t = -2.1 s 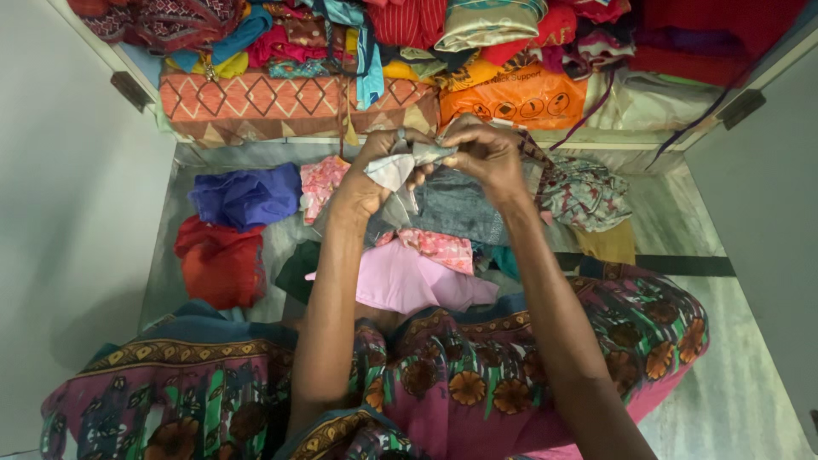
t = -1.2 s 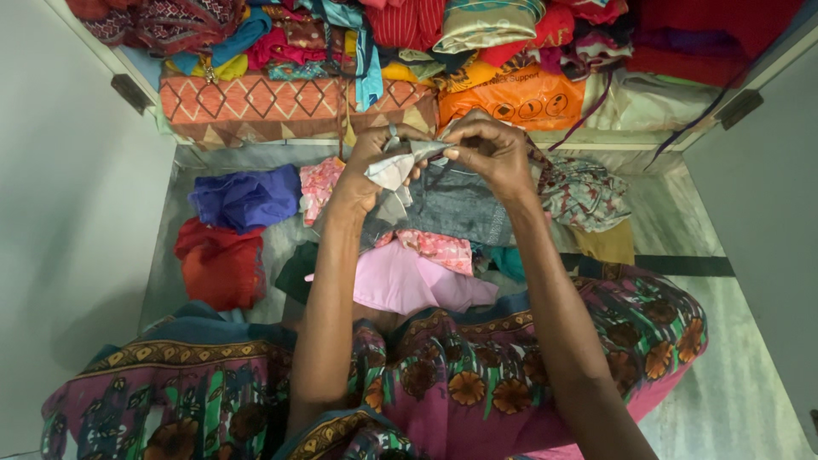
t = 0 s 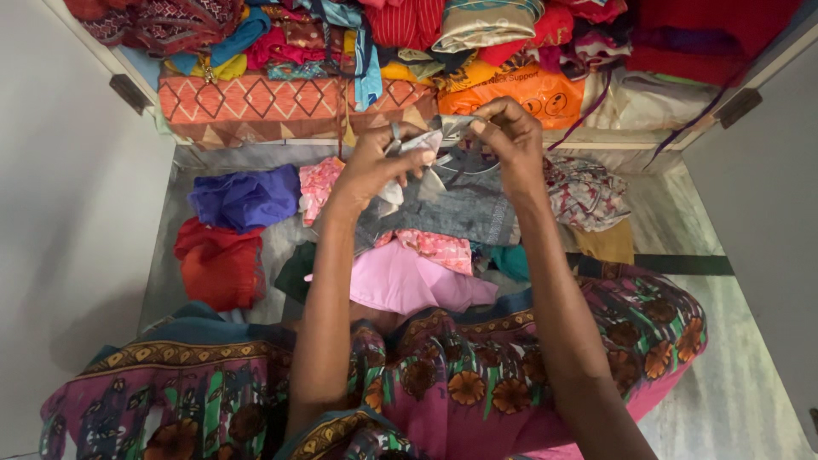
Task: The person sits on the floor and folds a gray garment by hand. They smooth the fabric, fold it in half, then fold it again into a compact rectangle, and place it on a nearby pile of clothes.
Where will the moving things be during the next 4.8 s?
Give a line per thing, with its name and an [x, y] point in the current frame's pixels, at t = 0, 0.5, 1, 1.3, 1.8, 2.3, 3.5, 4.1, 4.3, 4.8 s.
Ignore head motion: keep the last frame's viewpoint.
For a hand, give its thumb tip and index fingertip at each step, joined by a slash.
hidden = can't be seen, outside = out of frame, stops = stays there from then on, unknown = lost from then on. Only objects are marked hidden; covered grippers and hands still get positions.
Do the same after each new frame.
left hand: [427, 157]/[429, 146] [429, 152]/[432, 150] [409, 136]/[414, 137] [392, 136]/[404, 134] [407, 141]/[418, 141] [447, 160]/[438, 114] [437, 146]/[441, 118] [419, 145]/[414, 146] [406, 141]/[413, 138] [434, 161]/[430, 156]
right hand: [476, 125]/[479, 119] [441, 157]/[438, 128] [432, 173]/[428, 157] [430, 161]/[426, 152] [428, 149]/[427, 132] [445, 144]/[436, 141] [438, 152]/[440, 136] [457, 141]/[456, 131] [470, 132]/[473, 122] [463, 135]/[466, 125]

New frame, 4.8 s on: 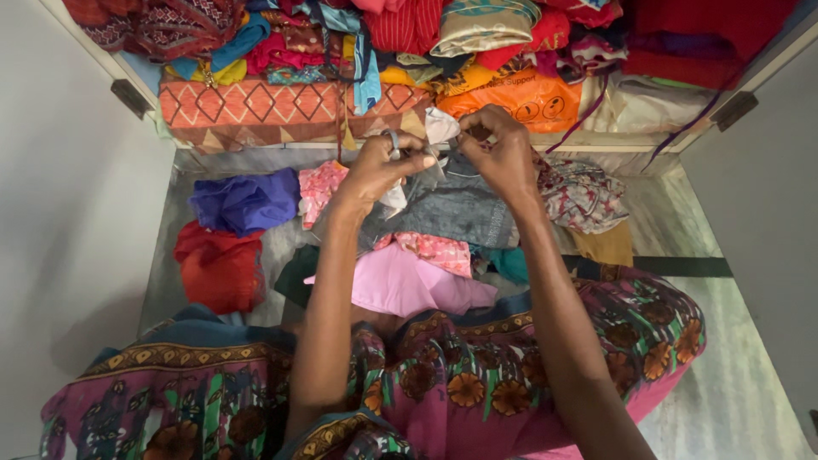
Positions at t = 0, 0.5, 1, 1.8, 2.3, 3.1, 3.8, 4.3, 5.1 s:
left hand: [433, 163]/[429, 158] [417, 148]/[418, 149] [415, 146]/[417, 137] [419, 146]/[419, 144] [413, 144]/[416, 143] [410, 137]/[423, 129] [410, 150]/[423, 140] [381, 122]/[390, 116] [412, 155]/[413, 147]
right hand: [461, 138]/[464, 128] [464, 136]/[465, 129] [464, 139]/[466, 128] [438, 149]/[433, 139] [440, 151]/[439, 144] [457, 132]/[453, 136] [434, 154]/[433, 150] [440, 151]/[440, 146] [433, 170]/[433, 153]

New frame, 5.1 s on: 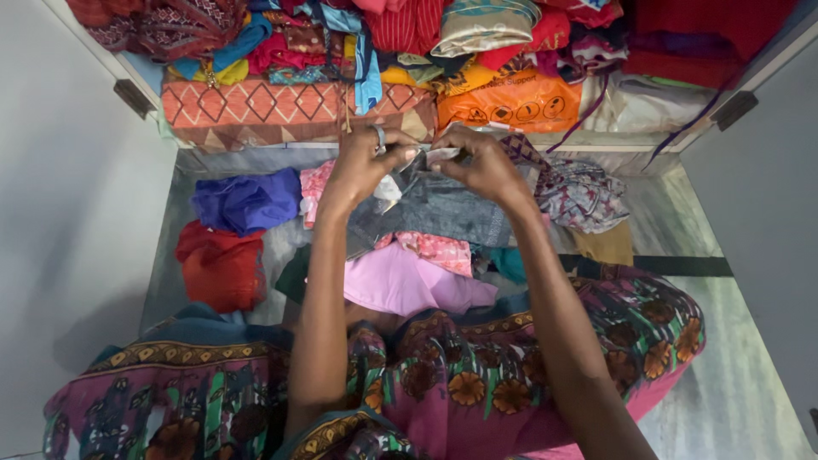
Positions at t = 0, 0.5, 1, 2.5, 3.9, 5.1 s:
left hand: [412, 154]/[413, 146] [406, 142]/[409, 144] [412, 149]/[414, 147] [429, 167]/[420, 163] [435, 159]/[442, 140] [378, 143]/[374, 154]
right hand: [433, 169]/[433, 152] [438, 170]/[430, 166] [425, 166]/[427, 151] [448, 135]/[438, 160] [460, 129]/[451, 156] [462, 135]/[458, 154]

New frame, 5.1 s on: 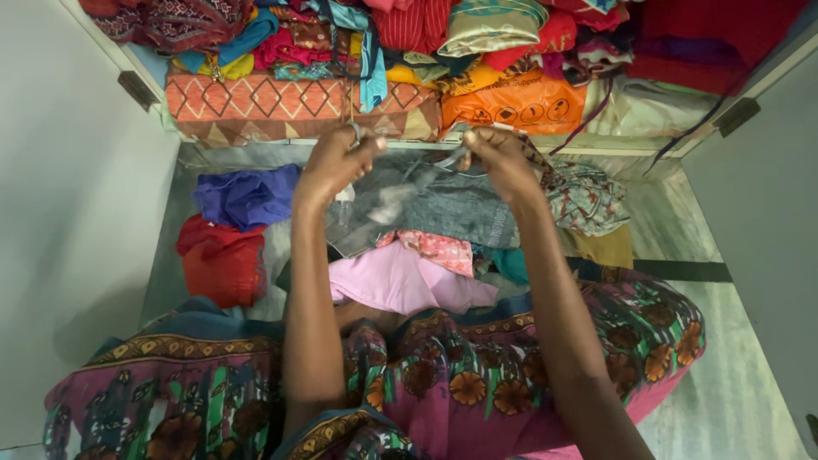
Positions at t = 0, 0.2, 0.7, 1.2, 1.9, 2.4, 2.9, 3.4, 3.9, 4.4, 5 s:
gray blouse with tasseled ties: [436, 202] [430, 202] [444, 206] [454, 209] [432, 200] [431, 197] [449, 209] [453, 205] [444, 200] [447, 200] [434, 196]
left hand: [383, 141]/[378, 152] [336, 96]/[348, 100] [448, 149]/[454, 144] [451, 152]/[461, 160] [386, 159]/[396, 155] [380, 156]/[385, 146] [423, 170]/[429, 165] [412, 194]/[412, 178] [437, 213]/[433, 186] [453, 193]/[444, 156] [448, 160]/[449, 151]
right hand: [467, 136]/[462, 154] [484, 126]/[481, 136] [467, 140]/[467, 134] [470, 137]/[472, 97] [459, 164]/[460, 164] [514, 129]/[507, 135] [535, 179]/[541, 187] [523, 217]/[540, 222] [525, 206]/[538, 209] [472, 167]/[475, 157] [446, 160]/[459, 118]

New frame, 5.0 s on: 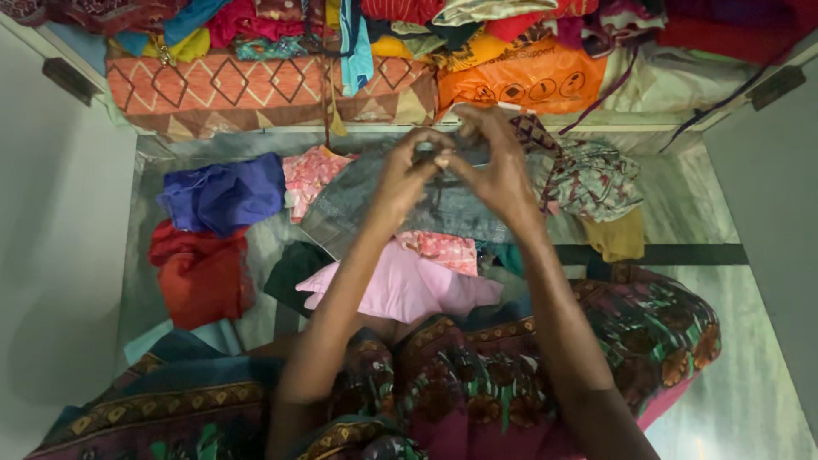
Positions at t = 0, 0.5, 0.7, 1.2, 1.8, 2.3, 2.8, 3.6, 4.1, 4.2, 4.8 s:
left hand: [446, 158]/[446, 147] [429, 139]/[431, 130] [393, 129]/[393, 119] [371, 158]/[371, 147] [346, 167]/[351, 162] [327, 188]/[335, 186] [329, 185]/[338, 180] [349, 180]/[358, 182] [332, 183]/[342, 182] [330, 182]/[339, 182] [322, 187]/[333, 185]
right hand: [444, 164]/[458, 114] [439, 172]/[441, 157] [464, 163]/[462, 140] [485, 160]/[471, 141] [466, 202]/[466, 188] [477, 196]/[476, 174] [458, 202]/[445, 187] [458, 205]/[474, 175] [461, 204]/[465, 177] [467, 209]/[475, 182] [496, 193]/[497, 177]

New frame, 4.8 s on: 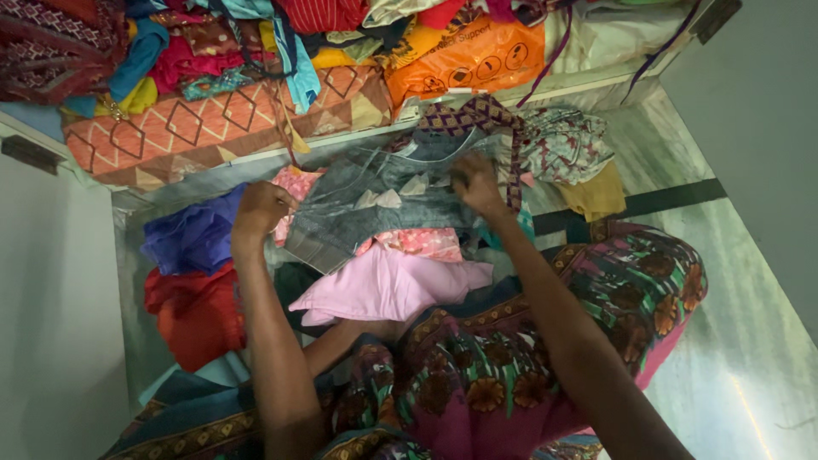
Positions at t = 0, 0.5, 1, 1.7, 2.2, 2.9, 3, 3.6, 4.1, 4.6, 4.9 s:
left hand: [284, 209]/[294, 205] [286, 206]/[293, 198] [284, 209]/[285, 200] [417, 229]/[417, 205] [403, 176]/[404, 178] [387, 179]/[391, 181] [385, 176]/[390, 181] [394, 172]/[391, 167] [397, 179]/[390, 175] [411, 194]/[403, 138] [401, 221]/[410, 191]
right hand: [455, 181]/[452, 166] [419, 186]/[419, 181] [437, 150]/[436, 148] [442, 154]/[441, 153] [419, 168]/[415, 160] [425, 174]/[418, 173] [426, 166]/[418, 158] [418, 163]/[397, 142] [407, 156]/[394, 148] [415, 135]/[405, 113] [483, 93]/[477, 72]

